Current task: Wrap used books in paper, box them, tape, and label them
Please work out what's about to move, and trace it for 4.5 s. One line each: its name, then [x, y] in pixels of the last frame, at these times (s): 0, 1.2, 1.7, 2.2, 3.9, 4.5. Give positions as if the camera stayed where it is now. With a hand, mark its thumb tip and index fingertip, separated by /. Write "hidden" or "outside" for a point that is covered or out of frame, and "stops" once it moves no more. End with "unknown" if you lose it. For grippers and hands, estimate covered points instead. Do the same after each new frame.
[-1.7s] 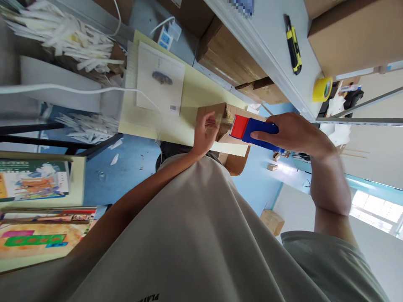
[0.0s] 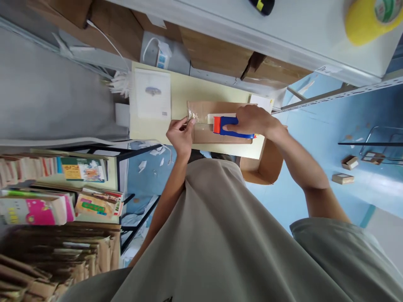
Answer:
small cardboard box: [214, 122] [206, 121] [206, 120] [208, 118] [214, 126] [212, 111]
blue and orange tape dispenser: [232, 127] [295, 133] [262, 127] [268, 119] outside outside
left hand: [192, 118]/[190, 117] [179, 114]/[177, 111] [180, 114]/[177, 112] [189, 107]/[176, 96] [184, 114]/[185, 118] unknown
right hand: [219, 131]/[233, 127] [288, 135]/[294, 142] [259, 129]/[269, 131] [265, 124]/[274, 125] [238, 129]/[239, 128] [231, 137]/[232, 139]

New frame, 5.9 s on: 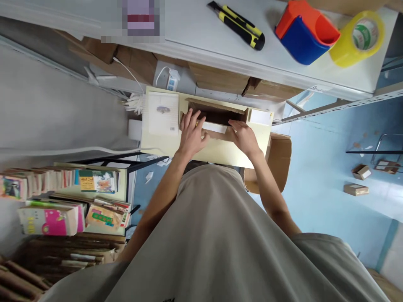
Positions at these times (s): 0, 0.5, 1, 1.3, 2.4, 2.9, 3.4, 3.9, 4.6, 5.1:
small cardboard box: [217, 120] [214, 122] [212, 124] [210, 130] stops
book wrapped in white paper: [163, 113] [163, 113] [163, 113] [163, 113] [149, 107] [201, 102] [231, 86] [215, 114] [214, 114] [195, 115]
left hand: [205, 135]/[208, 118] [199, 149]/[200, 150] [177, 134]/[180, 136] [154, 123]/[152, 121] [134, 113]/[137, 118] [166, 118]/[167, 116] [187, 92]/[186, 87] [195, 105]/[201, 98] [201, 108]/[209, 103] [174, 107]/[187, 104]
right hand: [230, 128]/[225, 124] [234, 111]/[231, 108] [218, 115]/[219, 102] [164, 126]/[165, 121] [140, 110]/[150, 114] [199, 121]/[200, 116] [275, 67]/[290, 1] [222, 100]/[220, 103] [227, 102]/[221, 105] [208, 112]/[200, 109]

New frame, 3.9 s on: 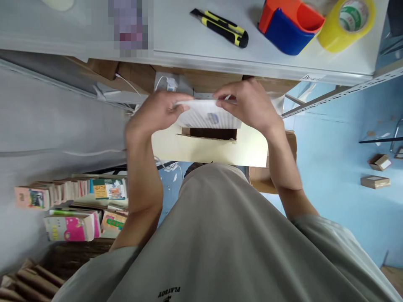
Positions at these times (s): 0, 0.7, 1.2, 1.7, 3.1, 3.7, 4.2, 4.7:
small cardboard box: [209, 133] [209, 133] [209, 133] [209, 133] [200, 128] [199, 124] [218, 131] [220, 132]
book wrapped in white paper: [208, 114] [207, 114] [189, 117] [203, 126] [200, 127] hidden hidden hidden
left hand: [187, 107]/[193, 100] [193, 110]/[201, 104] [167, 111]/[180, 108] unknown
right hand: [210, 99]/[210, 103] [216, 101]/[210, 104] [199, 112]/[192, 111] [217, 123]/[212, 119] [220, 121]/[221, 110] [221, 123]/[223, 122] [239, 130]/[242, 127] [244, 134]/[243, 135]

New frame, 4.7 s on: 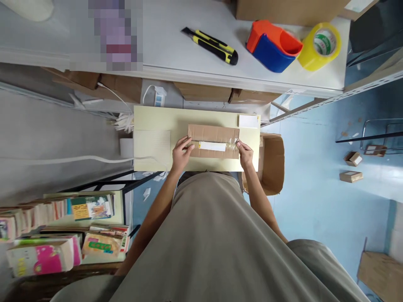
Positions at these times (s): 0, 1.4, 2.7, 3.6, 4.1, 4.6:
small cardboard box: [213, 141] [206, 136] [206, 136] [199, 138] [199, 140] [200, 142]
blue and orange tape dispenser: [273, 46] [214, 136] [192, 155] [192, 139] [194, 139] [202, 141]
left hand: [194, 143]/[193, 139] [205, 153]/[203, 152] [181, 146]/[182, 150] [193, 137]/[192, 140] unknown
right hand: [237, 142]/[236, 143] [205, 148]/[210, 143] [179, 157]/[203, 161] [175, 138]/[196, 142] [174, 141]/[199, 138] [183, 141]/[206, 137]

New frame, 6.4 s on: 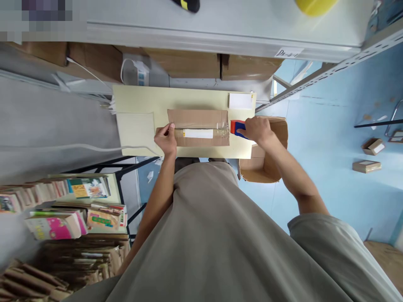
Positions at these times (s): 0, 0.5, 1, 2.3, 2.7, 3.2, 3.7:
small cardboard box: [198, 128] [198, 128] [189, 130] [194, 120] [180, 112] [175, 111] [175, 111]
blue and orange tape dispenser: [242, 129] [241, 127] outside outside stops
left hand: [171, 124]/[174, 126] [178, 117]/[173, 112] [243, 63]/[263, 17] [167, 126]/[169, 132] [168, 141]/[166, 133] [221, 116]/[218, 102] [228, 110]/[228, 104]
right hand: [237, 130]/[247, 127] [239, 128]/[246, 132] [252, 32]/[253, 31] unknown

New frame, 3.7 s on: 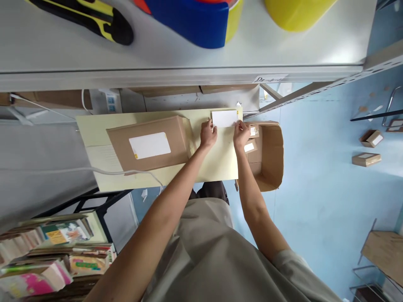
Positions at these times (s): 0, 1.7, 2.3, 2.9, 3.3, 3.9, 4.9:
white label with yellow corner: [224, 118] [205, 116] [204, 118] [204, 118] [201, 113] [181, 147] [62, 195]
right hand: [237, 122]/[237, 120] [214, 109]/[215, 121] [213, 109]/[215, 120] [212, 108]/[215, 120] [213, 109]/[215, 119] [199, 123]/[203, 133] [45, 206]/[96, 187]

